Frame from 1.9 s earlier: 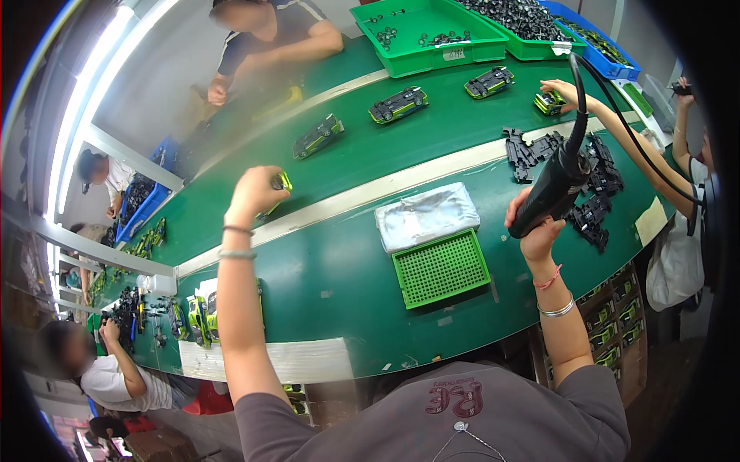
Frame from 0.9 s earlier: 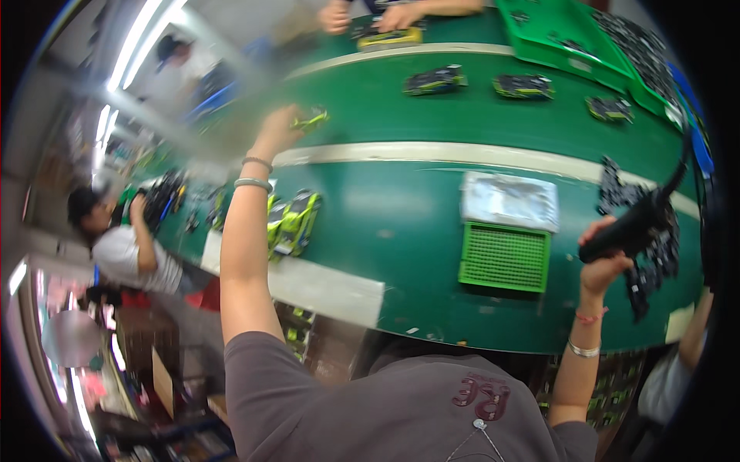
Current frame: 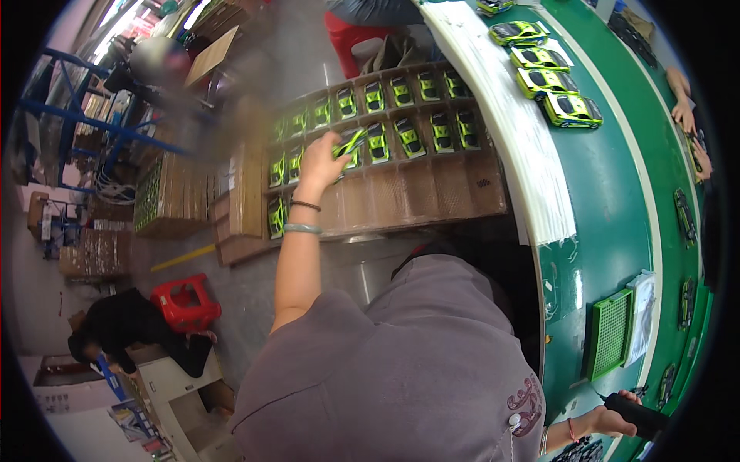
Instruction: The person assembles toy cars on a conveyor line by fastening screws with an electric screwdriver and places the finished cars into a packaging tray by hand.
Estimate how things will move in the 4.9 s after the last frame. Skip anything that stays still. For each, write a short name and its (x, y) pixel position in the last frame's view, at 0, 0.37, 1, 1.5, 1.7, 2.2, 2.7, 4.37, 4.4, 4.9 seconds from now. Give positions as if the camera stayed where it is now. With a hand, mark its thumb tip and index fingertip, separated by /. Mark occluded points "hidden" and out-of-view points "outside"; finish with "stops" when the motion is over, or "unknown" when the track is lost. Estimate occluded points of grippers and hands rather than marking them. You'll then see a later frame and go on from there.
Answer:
black corded electric screwdriver: (637, 415) (639, 411) (634, 420) (631, 419) (626, 423) (625, 428) (633, 420) (626, 428) (626, 429) (626, 437)
lime green and black toy car: (346, 147) (321, 209) hidden hidden hidden hidden hidden hidden hidden hidden
lime green and black toy car: (684, 216) (684, 216) (684, 216) (684, 216) (687, 236) (684, 269) (644, 332) (636, 316) (636, 315) (646, 326)
left hand: (348, 158)/(337, 140) (327, 205)/(311, 199) (485, 128)/(480, 123) (664, 246)/(675, 239) (676, 227)/(688, 222) (673, 265)/(693, 261) (631, 323)/(648, 329) (635, 337)/(639, 323) (635, 336)/(639, 322) (632, 317)/(645, 325)
right hand: (630, 434)/(638, 397) (632, 432)/(639, 395) (617, 439)/(633, 394) (613, 436)/(627, 392) (609, 442)/(624, 395) (607, 444)/(623, 398) (619, 434)/(629, 391) (608, 445)/(625, 393) (608, 445)/(625, 393) (608, 452)/(627, 401)

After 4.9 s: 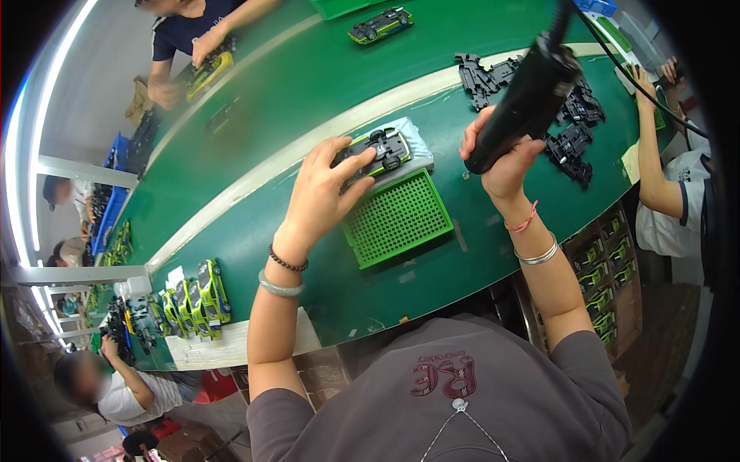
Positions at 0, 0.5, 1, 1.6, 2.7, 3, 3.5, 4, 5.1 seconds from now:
black corded electric screwdriver: (524, 106) (534, 161) (514, 156) (537, 111) (394, 47) (490, 71) (520, 161) (505, 154) (287, 88)
lime green and black toy car: (370, 156) (373, 157) (370, 158) (365, 160) (369, 161) (371, 159) (371, 160) (369, 161) (354, 169)
left hand: (367, 181)/(370, 153) (370, 185)/(375, 155) (369, 184)/(373, 155) (369, 184)/(375, 155) (373, 186)/(377, 156) (371, 183)/(377, 153) (370, 183)/(376, 152) (370, 184)/(373, 153) (341, 200)/(326, 163)
right hand: (549, 154)/(473, 129) (570, 224)/(462, 171) (545, 207)/(451, 170) (595, 174)/(468, 118) (424, 60)/(375, 97) (544, 132)/(414, 103) (560, 218)/(455, 173) (536, 206)/(442, 173) (313, 122)/(290, 145)

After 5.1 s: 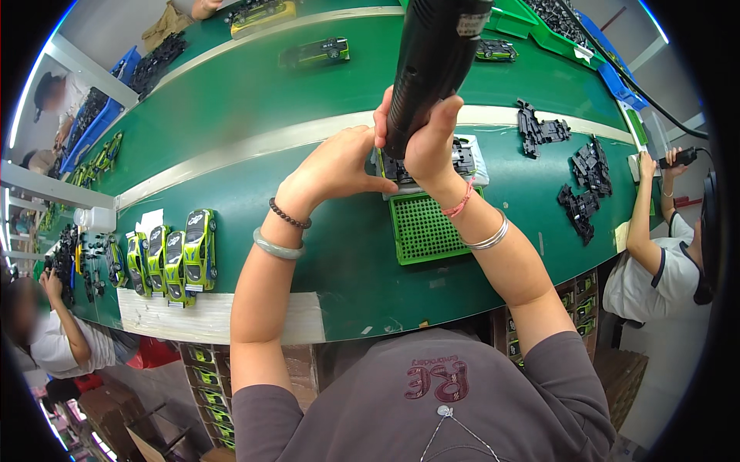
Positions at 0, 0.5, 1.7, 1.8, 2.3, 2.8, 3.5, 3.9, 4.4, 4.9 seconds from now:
black corded electric screwdriver: (432, 60) (416, 62) (576, 173) stops
lime green and black toy car: (425, 163) (430, 164) (409, 77) (409, 77) (296, 98) (373, 74) (444, 66) (292, 99) (292, 99) (345, 84)
left hand: (391, 189)/(387, 148) (393, 190)/(391, 149) (415, 59)/(411, 47) (430, 62)/(429, 51) (291, 104)/(295, 98) (326, 55)/(327, 48) (453, 77)/(453, 59) (244, 94)/(246, 77) (201, 120)/(200, 107) (334, 77)/(331, 65)
right hand: (468, 106)/(382, 114) (443, 97)/(384, 122) (590, 210)/(536, 174) (589, 208)/(533, 172) (590, 207)/(534, 171) (589, 210)/(534, 171) (591, 209)/(535, 170) stops

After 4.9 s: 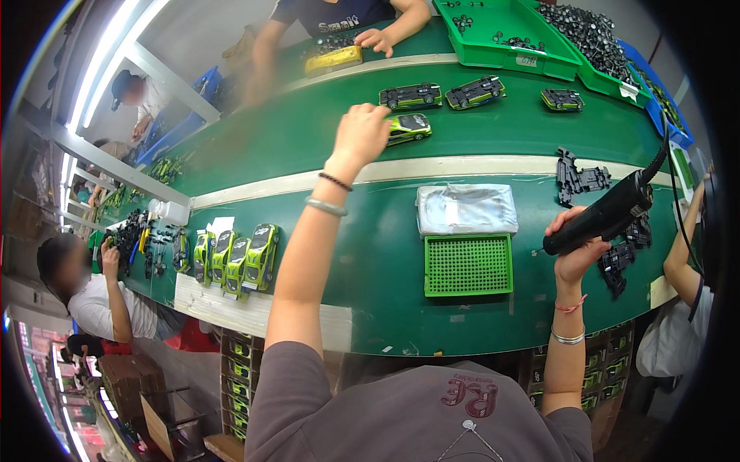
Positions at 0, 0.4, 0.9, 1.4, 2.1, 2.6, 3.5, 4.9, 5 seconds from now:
black corded electric screwdriver: (600, 216) (600, 216) (599, 216) (543, 188) (542, 216) stops
lime green and black toy car: (399, 129) (371, 137) (265, 157) (329, 159) (447, 190) (446, 195) (431, 187) (392, 166) (415, 172)
left hand: (389, 123)/(387, 112) (372, 150)/(372, 130) (241, 155)/(262, 139) (316, 147)/(331, 141) (446, 180)/(453, 171) (440, 182)/(450, 170) (390, 149)/(441, 156) (349, 137)/(409, 141) (369, 141)/(424, 148)
right hand: (613, 251)/(567, 216) (612, 251)/(567, 217) (609, 250)/(569, 213) (544, 212)/(562, 222) (460, 185)/(455, 175) (465, 206)/(477, 165) (480, 262)/(477, 192) (420, 275)/(426, 219) (435, 245)/(448, 197)

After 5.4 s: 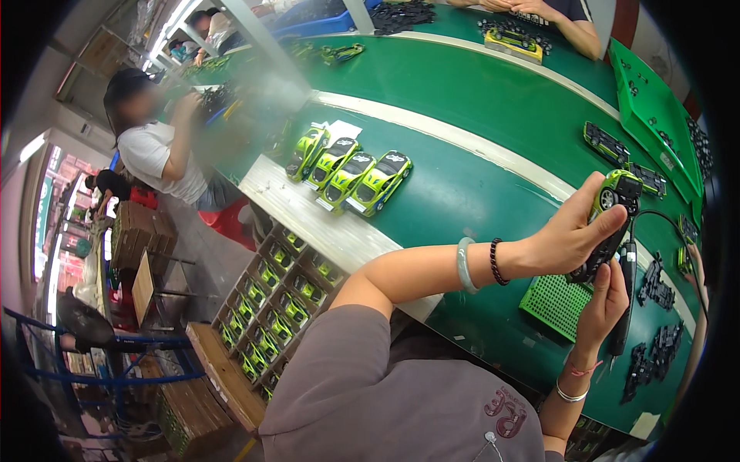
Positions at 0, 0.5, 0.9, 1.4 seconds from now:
lime green and black toy car: (606, 225) (604, 215) (569, 195) (530, 154)
left hand: (624, 210)/(620, 200) (623, 228)/(616, 188) (572, 177)/(568, 165) (539, 151)/(528, 117)
right hand: (602, 265)/(599, 248) (580, 271)/(607, 245) (535, 278)/(589, 233) (566, 298)/(585, 277)

